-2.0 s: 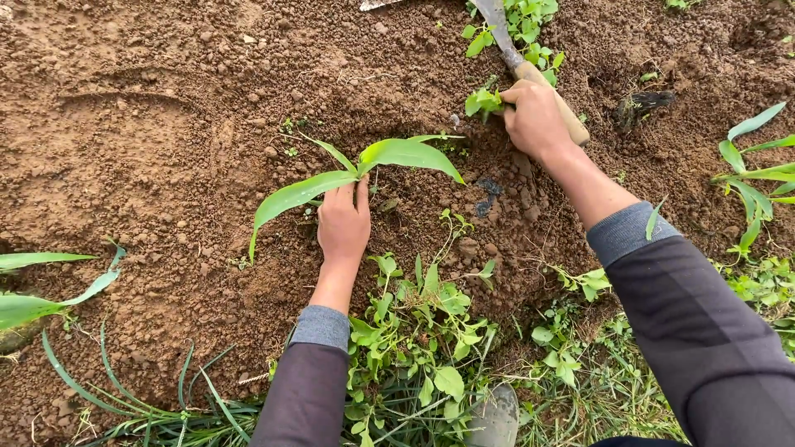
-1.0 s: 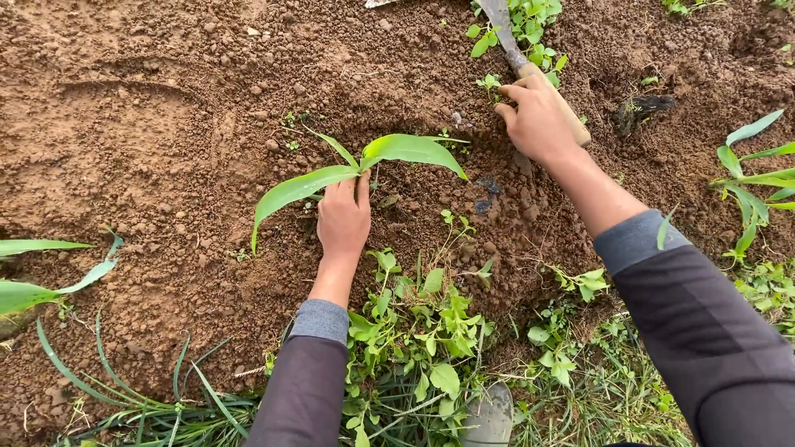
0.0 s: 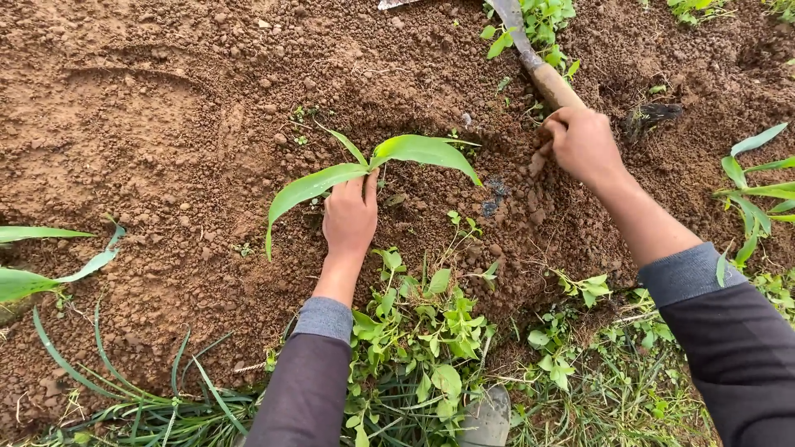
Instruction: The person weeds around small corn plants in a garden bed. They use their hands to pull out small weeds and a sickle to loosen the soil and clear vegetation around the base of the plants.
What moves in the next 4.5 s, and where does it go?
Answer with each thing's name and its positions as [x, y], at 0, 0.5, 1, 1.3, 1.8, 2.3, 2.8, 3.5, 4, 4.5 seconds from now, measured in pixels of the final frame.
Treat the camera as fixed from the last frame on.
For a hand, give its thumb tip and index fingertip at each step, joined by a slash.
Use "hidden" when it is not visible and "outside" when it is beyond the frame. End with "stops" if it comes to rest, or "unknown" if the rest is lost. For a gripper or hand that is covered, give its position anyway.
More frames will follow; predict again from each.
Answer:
sickle with wooden handle: [532, 60] [532, 60] [532, 60] [532, 60] [532, 60] [532, 60] [532, 60] [526, 45] [514, 59] [521, 91]
small weed with thin roots: hidden [543, 110] [520, 193] hidden hidden hidden hidden hidden hidden hidden
left hand: [376, 175]/[368, 175] [376, 173]/[367, 171] [373, 174]/[368, 175] [374, 173]/[368, 175] [377, 174]/[367, 170] [375, 175]/[367, 173] [373, 176]/[364, 171] [375, 174]/[369, 183] [340, 207]/[331, 190] [340, 225]/[326, 199]
right hand: [546, 126]/[541, 129] [537, 118]/[538, 105] [517, 192]/[511, 195] [541, 134]/[536, 128] [546, 114]/[552, 99] [547, 110]/[549, 109] [538, 116]/[542, 108] [555, 87]/[585, 69] [523, 104]/[539, 106] [529, 139]/[530, 130]

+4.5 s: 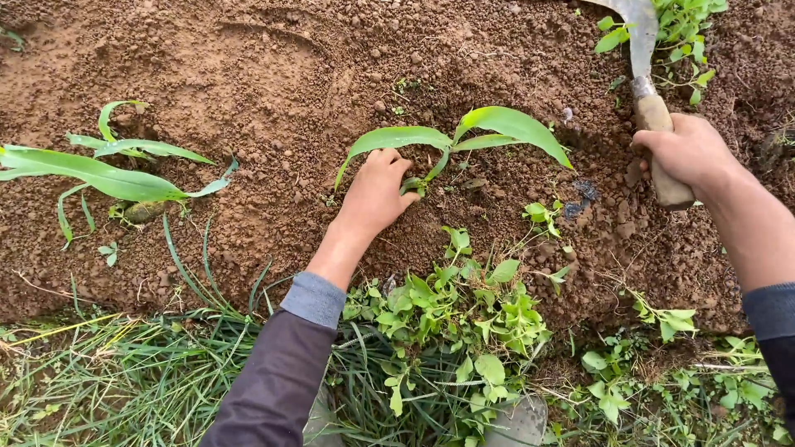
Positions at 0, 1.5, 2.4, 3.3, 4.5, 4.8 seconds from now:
sickle with wooden handle: [642, 87] [640, 104] [643, 136] [612, 173] [567, 92] [522, 107]
left hand: [418, 197]/[410, 170] [428, 204]/[420, 191] [462, 130]/[453, 119] [444, 142]/[436, 144] [445, 138]/[438, 106] [445, 141]/[437, 104]
right hand: [637, 143]/[639, 135] [632, 163]/[630, 160] [597, 179]/[604, 172] [568, 217]/[572, 207] [534, 124]/[534, 130] [494, 166]/[499, 163]

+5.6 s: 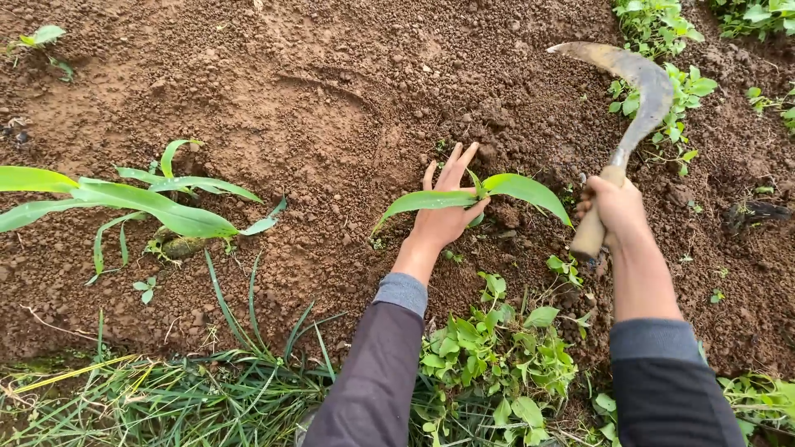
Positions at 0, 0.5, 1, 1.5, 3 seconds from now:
sickle with wooden handle: [620, 158] [535, 174] [608, 181] [596, 211] [665, 124]
left hand: [493, 199]/[490, 179] [498, 195]/[486, 149] [492, 199]/[480, 155] [490, 198]/[487, 193] [499, 198]/[493, 192]
right hand: [583, 190]/[586, 183] [520, 223]/[518, 220] [575, 218]/[580, 213] [567, 244]/[565, 243] [651, 171]/[647, 164]

